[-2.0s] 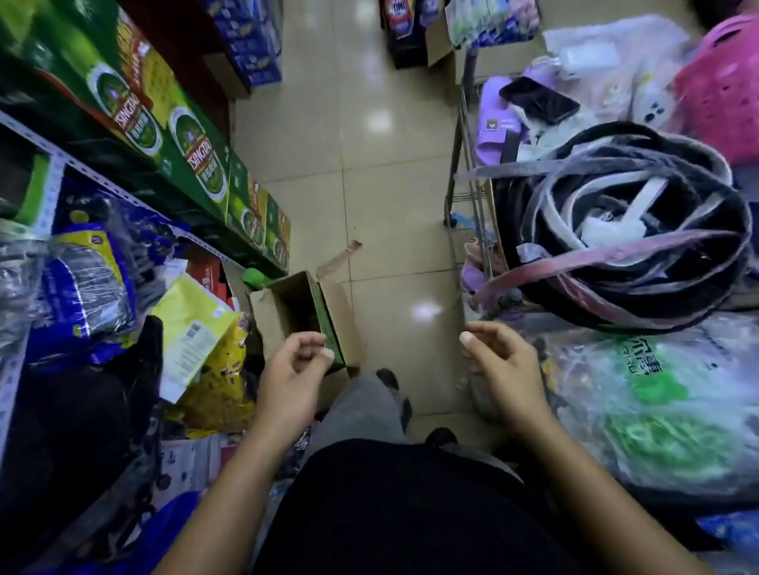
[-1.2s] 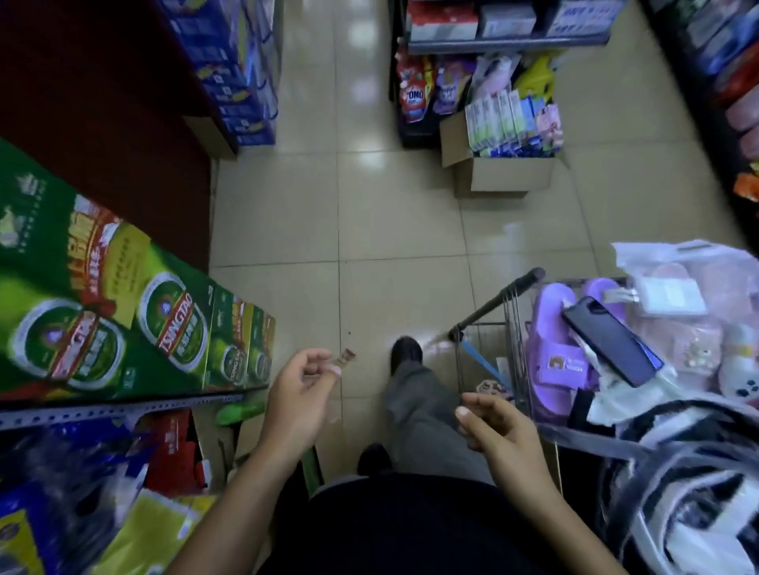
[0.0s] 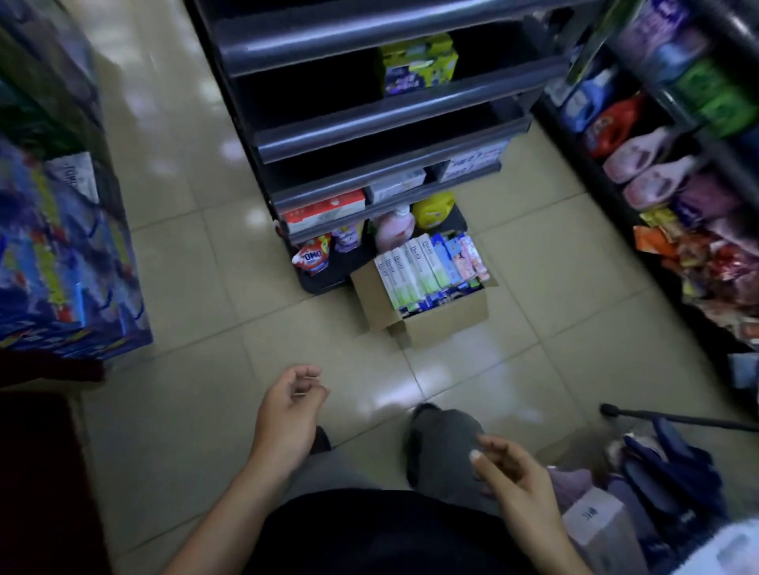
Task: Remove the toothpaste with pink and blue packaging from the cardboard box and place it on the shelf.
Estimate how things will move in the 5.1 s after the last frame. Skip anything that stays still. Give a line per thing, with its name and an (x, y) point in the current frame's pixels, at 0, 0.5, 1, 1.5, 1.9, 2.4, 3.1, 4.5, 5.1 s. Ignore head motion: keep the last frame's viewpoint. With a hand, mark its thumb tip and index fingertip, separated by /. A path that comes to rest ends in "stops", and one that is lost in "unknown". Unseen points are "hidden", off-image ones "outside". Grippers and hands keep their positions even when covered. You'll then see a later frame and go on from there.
blue and pink cartoon toothpaste box: (458, 258) (458, 258) (458, 258) (459, 255) (475, 239) (522, 133) (545, 41) (518, 51) (518, 51)
blue and yellow cartoon toothpaste box: hidden (453, 255) (453, 255) (449, 265) (447, 242) (487, 152) (521, 106) (520, 77) (560, 49)
left hand: (321, 388)/(324, 376) (452, 316)/(454, 305) (461, 256)/(452, 254) (449, 255)/(431, 236) (442, 237)/(432, 229) (484, 125)/(485, 120) (535, 48)/(520, 50) (499, 35)/(503, 39) (514, 12)/(517, 17)
right hand: (470, 461)/(474, 446) (540, 280)/(537, 274) (479, 255)/(482, 254) (464, 270)/(470, 269) (483, 250)/(487, 248) (545, 142)/(548, 126) (569, 42)/(581, 26) (556, 34)/(558, 18) (559, 50)/(567, 38)

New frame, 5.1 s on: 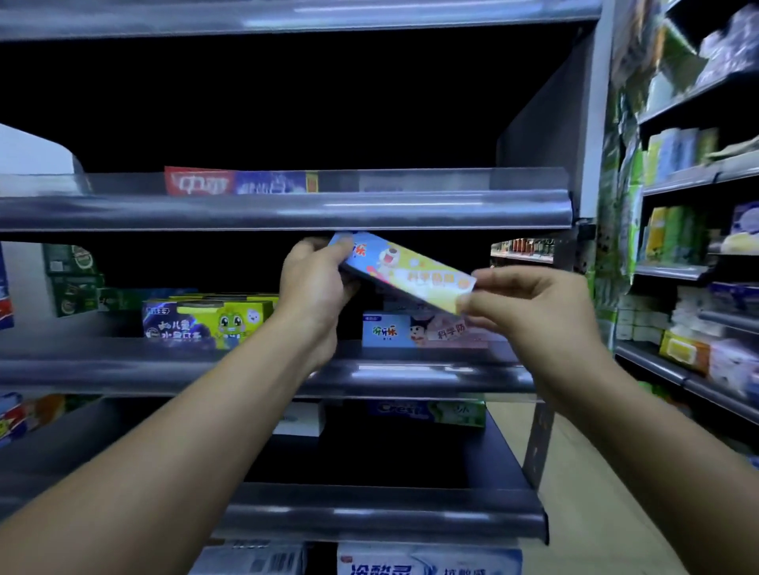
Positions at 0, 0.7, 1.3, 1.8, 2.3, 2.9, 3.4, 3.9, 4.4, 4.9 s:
blue and yellow cartoon toothpaste box: (403, 270) (424, 295) (424, 286) stops
pink penguin toothpaste box: outside outside outside outside outside outside outside outside (449, 345) (422, 309)
pink penguin toothpaste box: outside outside outside outside outside outside outside outside (272, 528) (315, 375)
left hand: (345, 246)/(346, 248) (380, 311)/(361, 301) unknown
right hand: (461, 306)/(470, 285) (467, 315)/(483, 286) (496, 300)/(508, 287) outside outside outside outside outside (505, 347)/(525, 320) (465, 298)/(473, 287)

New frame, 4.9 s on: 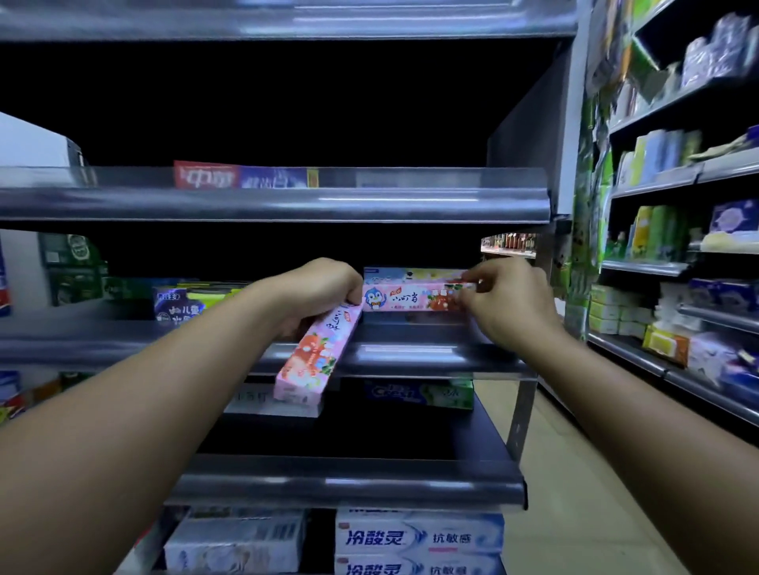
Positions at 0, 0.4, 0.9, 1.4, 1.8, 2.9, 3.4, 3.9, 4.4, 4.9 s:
pink penguin toothpaste box: (415, 296) (414, 317) stops
pink penguin toothpaste box: (318, 352) (346, 352) (406, 280) (423, 290) (419, 291) hidden hidden hidden hidden (417, 286)
pink penguin toothpaste box: hidden hidden hidden hidden hidden outside outside outside outside (468, 537)
left hand: (353, 305)/(362, 302) (350, 300)/(352, 302) (346, 268)/(353, 256) (385, 290)/(364, 278) (376, 300)/(357, 273) outside outside outside outside outside/(368, 529)
right hand: (455, 287)/(462, 277) (464, 303)/(466, 285) (445, 307)/(460, 311) (460, 298)/(472, 296) (462, 299)/(475, 292) outside outside outside outside (534, 562)/(549, 520)

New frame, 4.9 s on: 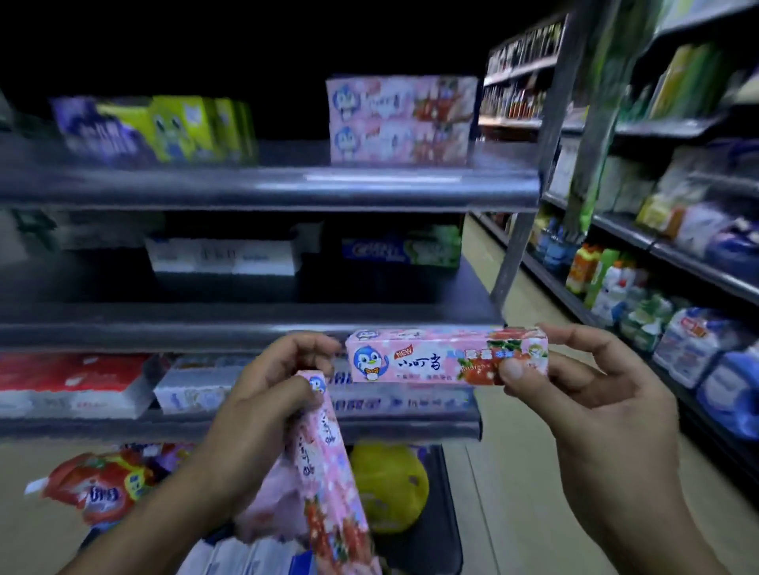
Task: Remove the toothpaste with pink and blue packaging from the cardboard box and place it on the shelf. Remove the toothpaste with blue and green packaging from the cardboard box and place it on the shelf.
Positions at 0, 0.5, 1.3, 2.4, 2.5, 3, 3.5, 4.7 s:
pink penguin toothpaste box: (446, 357) (429, 99) (404, 143) stops
pink penguin toothpaste box: (332, 480) (322, 234) (328, 191) (400, 89) (402, 91) (403, 97) hidden hidden
left hand: (314, 407)/(342, 357) (304, 149)/(357, 102) (293, 101)/(318, 98) (365, 128)/(337, 130) (360, 132)/(335, 134) (344, 81)/(313, 71) (297, 537)/(287, 505) (302, 540)/(300, 529)
right hand: (514, 372)/(534, 338) (492, 93)/(528, 61) (495, 108)/(485, 104) (451, 109)/(484, 96) (447, 116)/(472, 114) (467, 108)/(491, 97) (375, 449)/(376, 440) outside

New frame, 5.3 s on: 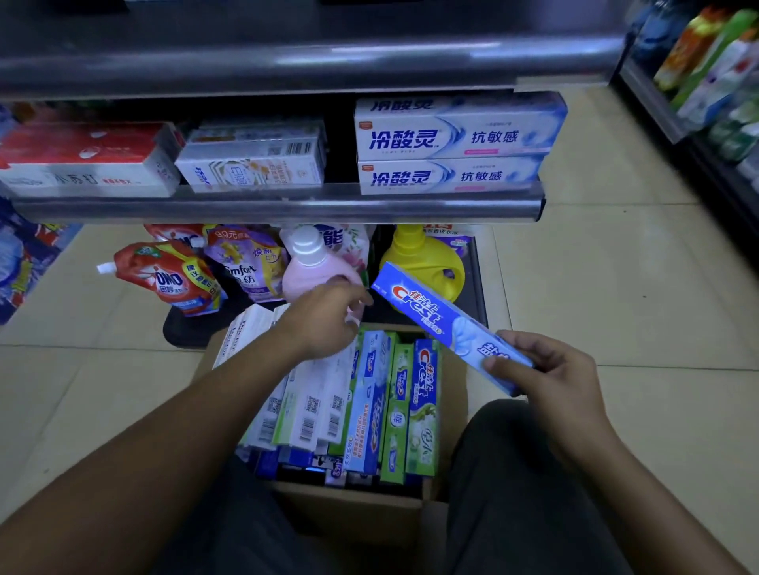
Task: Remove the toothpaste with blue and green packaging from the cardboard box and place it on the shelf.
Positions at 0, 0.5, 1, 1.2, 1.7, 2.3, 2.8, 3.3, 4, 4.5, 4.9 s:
blue Crest toothpaste box: (451, 328) (480, 323) (502, 255) (532, 161) outside outside outside outside stops
blue Crest toothpaste box: (369, 401) (370, 403) (386, 291) (375, 226) (422, 106) (437, 13) (436, 51) outside outside outside outside
left hand: (348, 321)/(369, 304) (365, 359)/(390, 346) (348, 294)/(352, 276) (325, 224)/(324, 228) (303, 22)/outside outside outside outside outside outside outside
right hand: (486, 364)/(494, 340) (522, 351)/(525, 329) (567, 287)/(578, 254) (617, 215)/(655, 163) outside outside outside (521, 90)/outside outside outside outside

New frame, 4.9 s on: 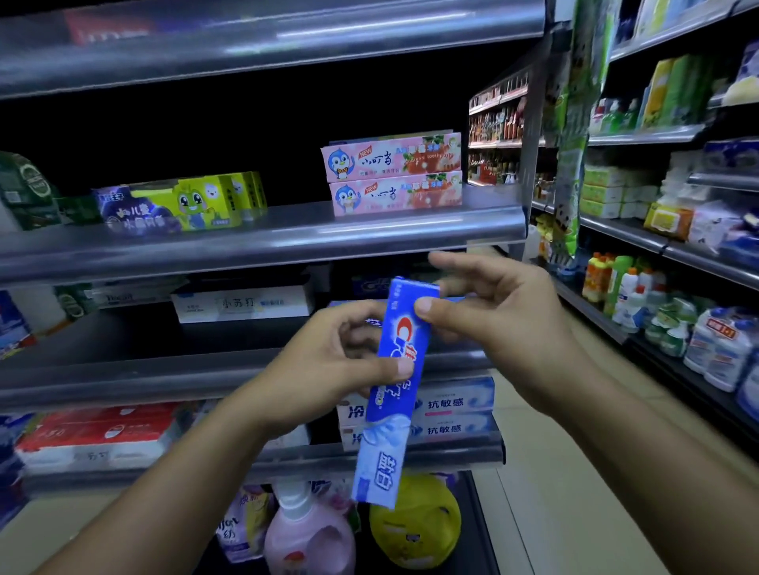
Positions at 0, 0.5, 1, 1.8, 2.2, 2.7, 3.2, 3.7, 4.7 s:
blue Crest toothpaste box: (398, 309) (398, 309) (398, 309) (403, 308) (398, 328) stops
blue Crest toothpaste box: (396, 391) (361, 348) (392, 278) (401, 282) (396, 309) stops
blue and green Crest toothpaste box: outside outside outside outside outside outside outside outside (439, 564)
left hand: (408, 365)/(411, 319) (333, 342)/(291, 314) (345, 285)/(320, 289) (349, 302)/(331, 303) (330, 439)/(327, 419) outside outside/(387, 546) (362, 572)/outside outside
right hand: (420, 307)/(429, 264) (425, 398)/(443, 374) (452, 284)/(464, 255) (455, 287)/(463, 266) (446, 413)/(450, 387) outside outside outside outside

